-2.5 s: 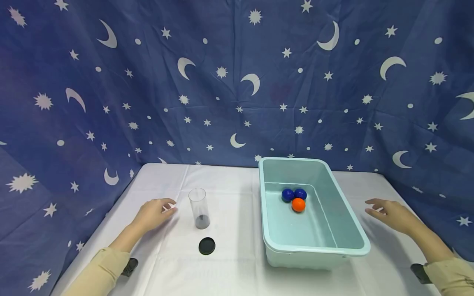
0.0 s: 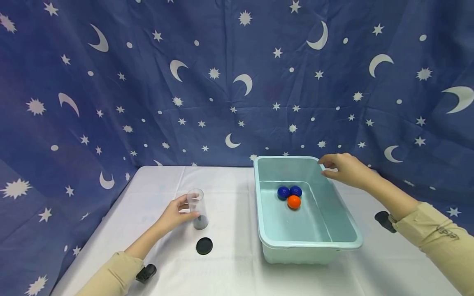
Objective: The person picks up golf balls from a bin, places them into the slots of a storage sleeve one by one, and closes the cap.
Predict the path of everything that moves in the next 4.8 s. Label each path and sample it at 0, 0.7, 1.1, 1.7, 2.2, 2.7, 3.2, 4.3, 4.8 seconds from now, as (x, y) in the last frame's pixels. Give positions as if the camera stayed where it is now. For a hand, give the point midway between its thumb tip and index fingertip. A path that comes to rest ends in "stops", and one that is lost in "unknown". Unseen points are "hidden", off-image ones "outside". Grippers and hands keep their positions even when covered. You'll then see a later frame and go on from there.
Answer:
clear plastic tube: (198, 209) (203, 205) (206, 202) (211, 193) (214, 191) (215, 192) (217, 192) (220, 189) (222, 187)
orange golf ball: (294, 201) (294, 201) (294, 201) (294, 201) (294, 201) (294, 201) (294, 201) (290, 199) (288, 189)
left hand: (199, 204) (204, 199) (206, 195) (213, 188) (216, 185) (219, 186) (221, 187) (224, 183) (226, 181)
right hand: (318, 171) (299, 171) (296, 172) (286, 177) (287, 185) (290, 193) (291, 200) (289, 199) (285, 189)

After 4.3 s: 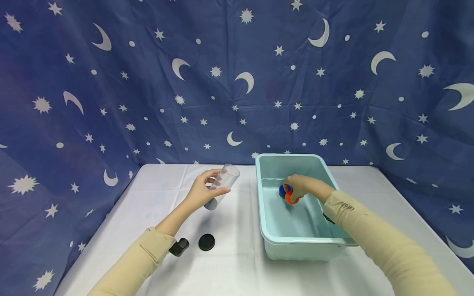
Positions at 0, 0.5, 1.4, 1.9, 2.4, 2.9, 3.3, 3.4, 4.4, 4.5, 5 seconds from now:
clear plastic tube: (221, 187) (224, 184) (227, 183) (231, 182) (235, 183) (236, 183) (238, 184) (237, 184) (233, 185) (232, 185) (229, 185)
orange golf ball: (292, 197) (289, 187) (283, 167) (274, 162) (262, 163) (255, 168) (253, 171) (252, 171) (222, 198) stops
left hand: (226, 180) (228, 178) (231, 177) (236, 177) (240, 178) (241, 178) (244, 179) (244, 179) (238, 178) stops
right hand: (290, 196) (286, 186) (282, 166) (274, 161) (262, 162) (254, 165) (253, 169) (253, 168) (267, 169) (267, 170) (267, 173)

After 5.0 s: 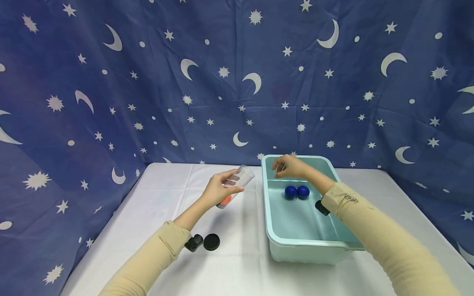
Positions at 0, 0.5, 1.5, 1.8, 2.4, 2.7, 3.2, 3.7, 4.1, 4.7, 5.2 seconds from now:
blue golf ball: (290, 192) (290, 192) (290, 192) (289, 192) (290, 192) (289, 190) (290, 187) (292, 181) (292, 177) (286, 168) (282, 164)
right hand: (274, 174) (280, 178) (287, 189) (288, 191) (287, 192) (287, 191) (287, 187) (289, 180) (289, 176) (286, 167) (282, 162)

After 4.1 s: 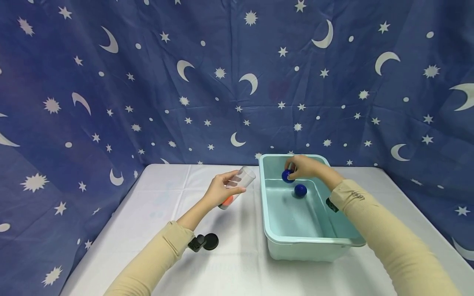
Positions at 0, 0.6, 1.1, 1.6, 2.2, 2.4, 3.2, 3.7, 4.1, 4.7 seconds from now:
blue golf ball: (288, 176) (282, 167) (278, 163) (268, 165) (262, 168) (261, 168) (241, 188) stops
right hand: (286, 174) (283, 166) (279, 161) (269, 164) (262, 166) (261, 167) (265, 165) (269, 167) (275, 170) (278, 173)

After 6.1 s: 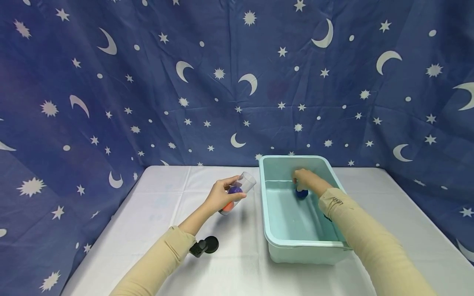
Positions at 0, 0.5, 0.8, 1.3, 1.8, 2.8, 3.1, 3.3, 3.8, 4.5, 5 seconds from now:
blue golf ball: (301, 192) (302, 194) (302, 196) (302, 195) (299, 194) (290, 179) (287, 176) (285, 173) (278, 169) (266, 171) (259, 174)
right hand: (297, 187) (298, 192) (297, 195) (297, 198) (295, 193) (287, 178) (284, 173) (282, 171) (277, 167) (264, 167) (258, 171)

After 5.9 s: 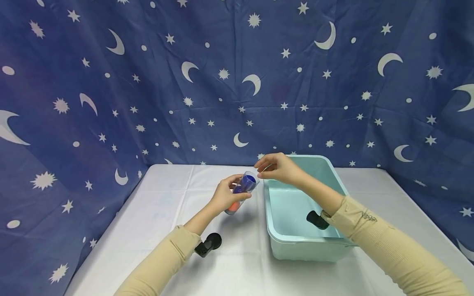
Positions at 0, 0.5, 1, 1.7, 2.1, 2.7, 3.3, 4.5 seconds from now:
clear plastic tube: (241, 192) (235, 191) (225, 189) (211, 194) (206, 197) (201, 207) stops
orange golf ball: (233, 206) (230, 205) (219, 204) (208, 207) (204, 210) (202, 219) stops
blue golf ball: (240, 192) (235, 191) (224, 189) (211, 192) (206, 195) (201, 206) stops
blue golf ball: (248, 183) (241, 180) (229, 179) (215, 182) (209, 186) (200, 198) stops
left hand: (248, 185) (241, 183) (230, 181) (216, 184) (210, 188) (202, 199) (200, 201) (200, 204)
right hand: (257, 173) (248, 180) (237, 195) (216, 225) (210, 240) (211, 241) (210, 242) (208, 246)

